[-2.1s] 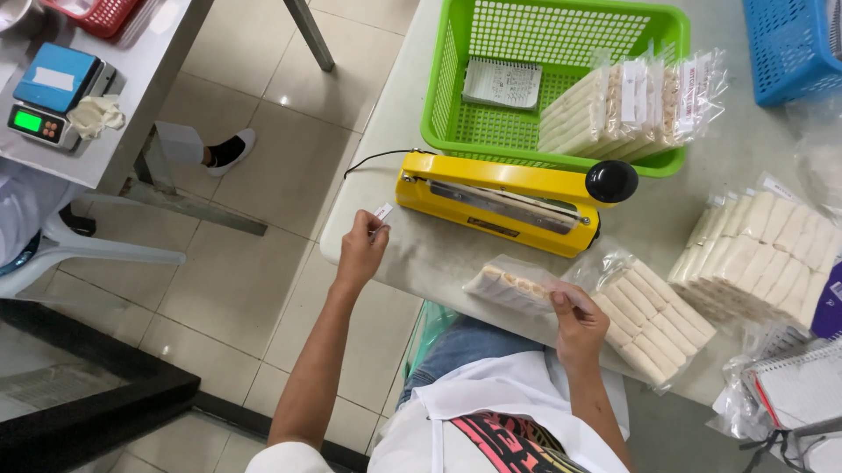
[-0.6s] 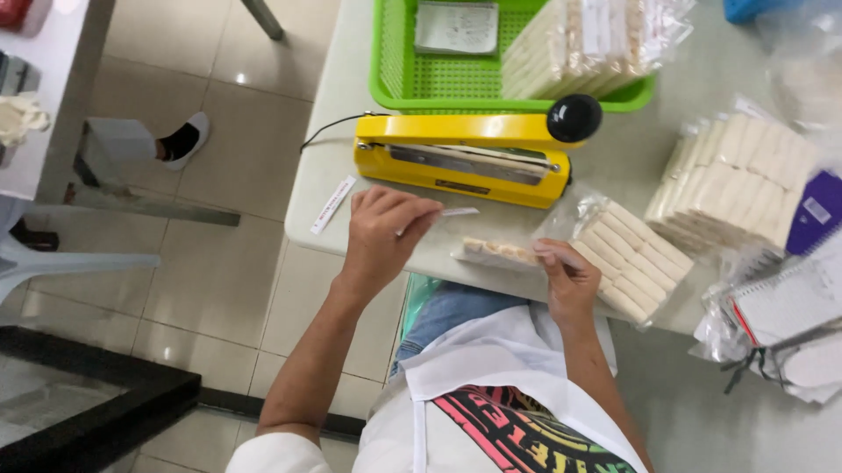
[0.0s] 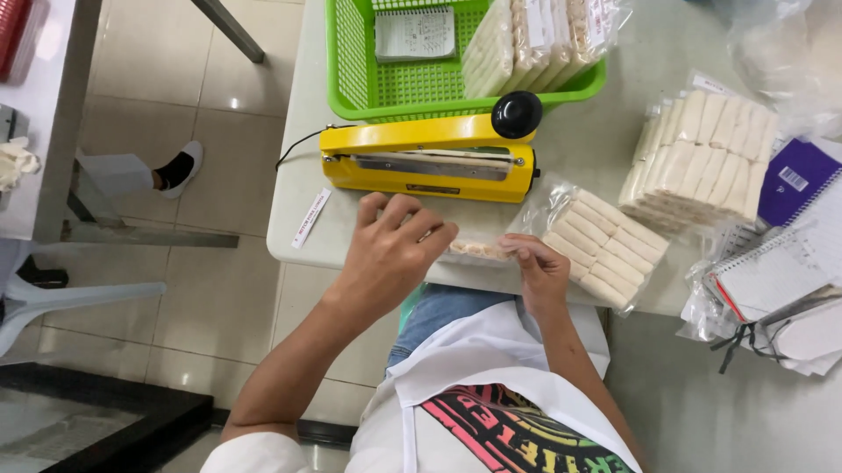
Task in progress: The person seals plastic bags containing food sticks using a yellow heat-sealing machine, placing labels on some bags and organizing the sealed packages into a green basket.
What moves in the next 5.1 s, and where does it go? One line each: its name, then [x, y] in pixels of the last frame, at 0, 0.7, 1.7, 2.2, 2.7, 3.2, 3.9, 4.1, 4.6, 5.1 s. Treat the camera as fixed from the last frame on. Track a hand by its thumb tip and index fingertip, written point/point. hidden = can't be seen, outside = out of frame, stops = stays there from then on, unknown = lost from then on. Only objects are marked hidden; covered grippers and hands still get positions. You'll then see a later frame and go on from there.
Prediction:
clear bag of food sticks: [476, 251] [472, 252] [507, 253] [492, 255] [488, 253] [469, 237] [439, 218] stops
white paper label strip: hidden hidden hidden hidden hidden [479, 194] [448, 159] stops
left hand: [446, 226]/[445, 238] [438, 230]/[440, 239] [488, 246]/[484, 255] [480, 243]/[479, 247] [464, 249]/[461, 234] [464, 229]/[460, 222] [428, 183]/[432, 192] [427, 187]/[430, 194] [432, 190]/[436, 194] [433, 184]/[434, 194]
right hand: [518, 247]/[502, 246] [517, 250]/[502, 249] [516, 252]/[507, 257] [525, 245]/[507, 247] [536, 242]/[511, 247] [516, 176]/[509, 188] [481, 108]/[512, 127] [504, 120]/[521, 140] [527, 120]/[537, 139] [522, 118]/[528, 141]

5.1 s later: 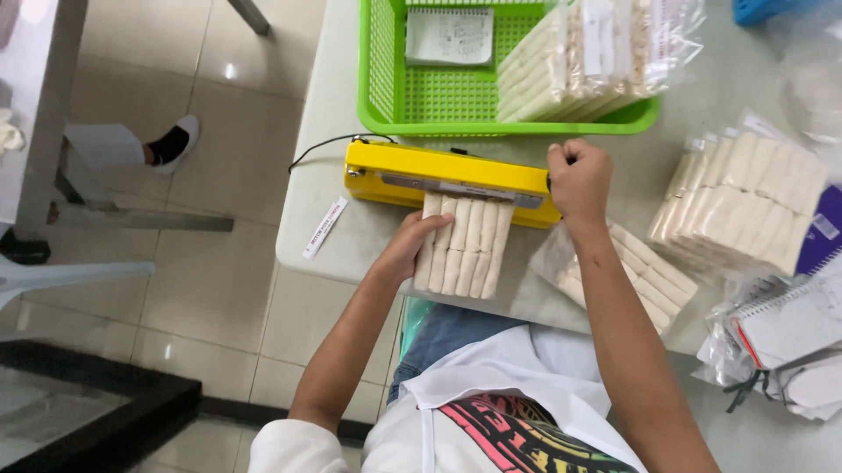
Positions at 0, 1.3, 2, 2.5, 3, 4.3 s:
clear bag of food sticks: [463, 244] [520, 64] stops
clear bag of food sticks: [637, 279] [637, 279] [637, 279] [637, 279] [629, 283] [589, 269]
yellow heat sealer: [450, 179] [467, 184] stops
small white spiral notebook with writing: [449, 37] [449, 37] [447, 17] [725, 325] [817, 316] [817, 316]
left hand: [460, 212]/[457, 217] [493, 8]/[495, 15] [447, 32]/[428, 9] [603, 340]/[619, 259] [545, 292]/[542, 293] [521, 254]/[519, 262]
right hand: [558, 146]/[562, 173] [541, 289]/[550, 282] [580, 304]/[582, 295] [745, 331]/[748, 324] [644, 257]/[650, 244] [720, 351]/[749, 349]

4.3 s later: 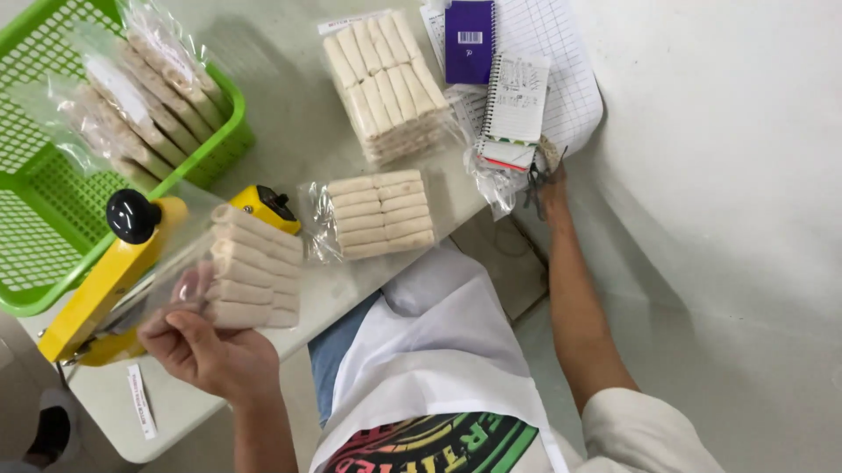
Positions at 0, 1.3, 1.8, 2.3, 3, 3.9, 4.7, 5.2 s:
clear bag of food sticks: [239, 273] [252, 308] [205, 341] [216, 306] [187, 315] [192, 315] [228, 346] [228, 335]
yellow heat sealer: [138, 282] [138, 282] [138, 282] [138, 282] [175, 267] [168, 270] stops
small white notepad: hidden [512, 50] [500, 64] stops
small beige brush-like item: [549, 158] [469, 19] [456, 32] stops
left hand: [177, 317]/[185, 323] [216, 338]/[229, 333] [216, 340]/[203, 317] [230, 305]/[233, 292] [205, 312]/[206, 296] [195, 297]/[213, 288] [168, 383]/[140, 391] [143, 389]/[142, 385]
right hand: [531, 173]/[544, 152] [464, 100]/[464, 67] [267, 296]/[260, 295] [238, 211]/[246, 206] [224, 180]/[233, 189] [205, 172]/[225, 190] [287, 291]/[297, 291] [287, 283]/[296, 282]

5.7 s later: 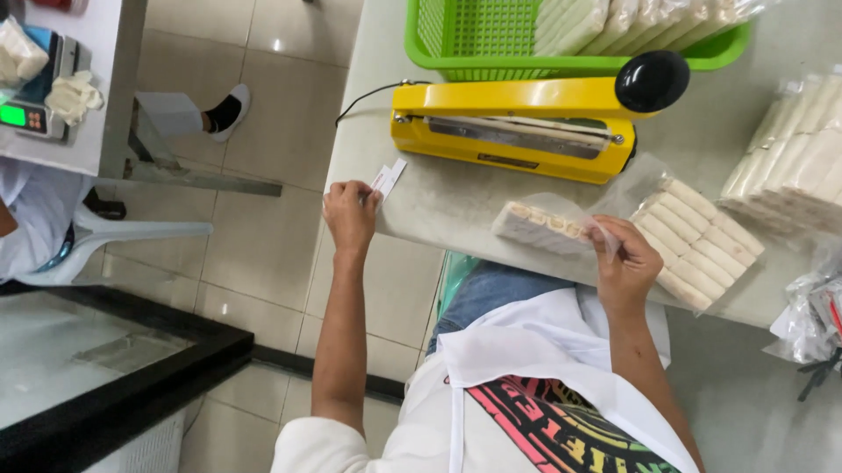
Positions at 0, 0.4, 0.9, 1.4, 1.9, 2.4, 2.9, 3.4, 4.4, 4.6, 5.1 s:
clear bag of food sticks: [547, 227] [548, 226] [555, 227] [548, 226] [544, 235] [546, 238] [566, 243] [562, 248] [555, 221] [540, 230] [524, 206]
white paper label strip: [382, 180] [375, 186] [350, 161] [458, 160] [531, 218] [565, 232] [598, 245] [601, 245] [571, 217] [567, 174] [543, 137]
left hand: [376, 196]/[367, 193] [362, 199]/[334, 175] [336, 182]/[332, 172] [411, 172]/[418, 169] [492, 210]/[495, 214] [538, 209]/[531, 221] [558, 231]/[554, 230] [563, 238]/[578, 240] [529, 252]/[537, 212] [537, 219]/[531, 210] [512, 185]/[515, 186]
right hand: [592, 229]/[591, 231] [594, 227]/[594, 230] [609, 223]/[604, 224] [605, 234]/[594, 237] [604, 247]/[585, 241] [601, 249]/[583, 246] [604, 253]/[585, 235] [620, 247]/[588, 225] [637, 213]/[605, 219] [622, 160]/[609, 174] [646, 43]/[646, 58]

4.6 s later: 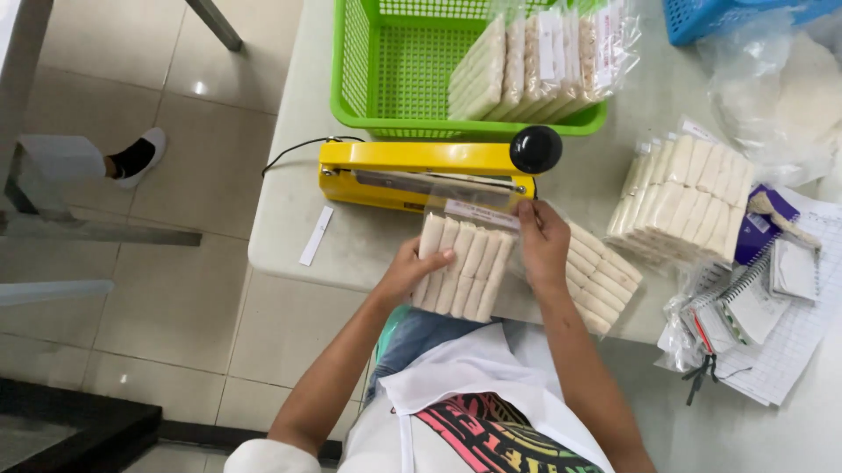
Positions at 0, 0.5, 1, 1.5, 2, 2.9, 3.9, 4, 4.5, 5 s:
clear bag of food sticks: [463, 265] [447, 244] [442, 250] [444, 236] [393, 201] [460, 73] stops
clear bag of food sticks: [595, 276] [595, 276] [595, 276] [595, 276] [602, 274] [606, 278] [436, 222] stops
white paper label strip: [482, 214] [458, 183] [453, 191] [455, 185] hidden hidden hidden hidden hidden hidden
left hand: [459, 256]/[454, 247] [434, 225]/[438, 226] [439, 226]/[436, 224] [444, 204]/[438, 211] [395, 181]/[390, 182] [484, 231]/[472, 180] [423, 226]/[419, 209] [422, 226]/[419, 208] [421, 229]/[417, 206] [421, 212]/[423, 209]
right hand: [525, 201]/[517, 213] [529, 110]/[531, 120] [512, 153]/[519, 172] [514, 153]/[518, 172] [542, 261]/[555, 259] [634, 297]/[629, 306] [531, 96]/[536, 104] [486, 123]/[507, 137] [512, 156]/[521, 169] [520, 152]/[528, 173]

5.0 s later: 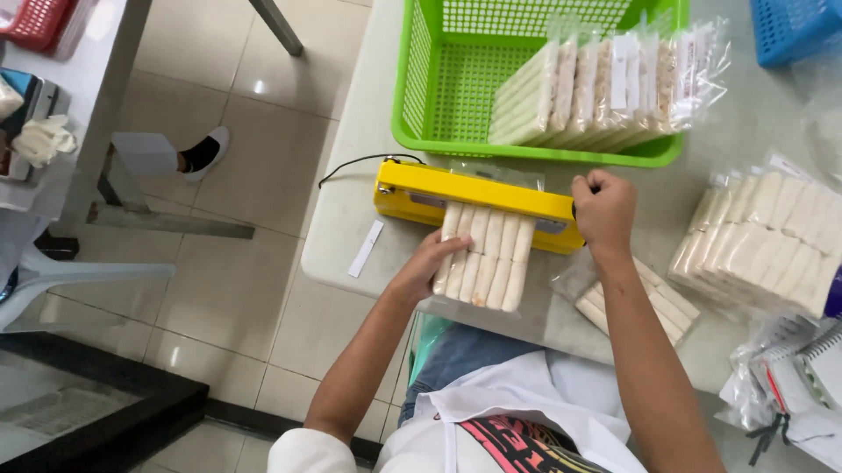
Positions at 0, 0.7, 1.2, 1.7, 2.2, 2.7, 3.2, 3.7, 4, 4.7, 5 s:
clear bag of food sticks: [484, 255] [501, 276] [500, 302] [509, 300] [509, 290] stops
white paper label strip: [366, 248] [366, 248] [366, 246] [323, 228] [362, 251] [369, 244] [365, 242] [384, 247] hidden hidden hidden
left hand: [473, 239]/[473, 233] [486, 284]/[490, 260] [386, 259]/[370, 238] [319, 235]/[307, 229] [359, 270]/[340, 250] [363, 255]/[356, 245] [360, 252]/[357, 248] [370, 247]/[371, 241] [457, 268]/[461, 269] [497, 276]/[507, 283] [506, 273]/[511, 284]
right hand: [580, 181]/[588, 204] [559, 249]/[554, 257] [526, 312]/[528, 308] [542, 311]/[544, 309] [548, 306]/[549, 304] [550, 306]/[551, 302] [550, 305]/[551, 301] [552, 299]/[552, 294] [549, 303]/[548, 294] stops

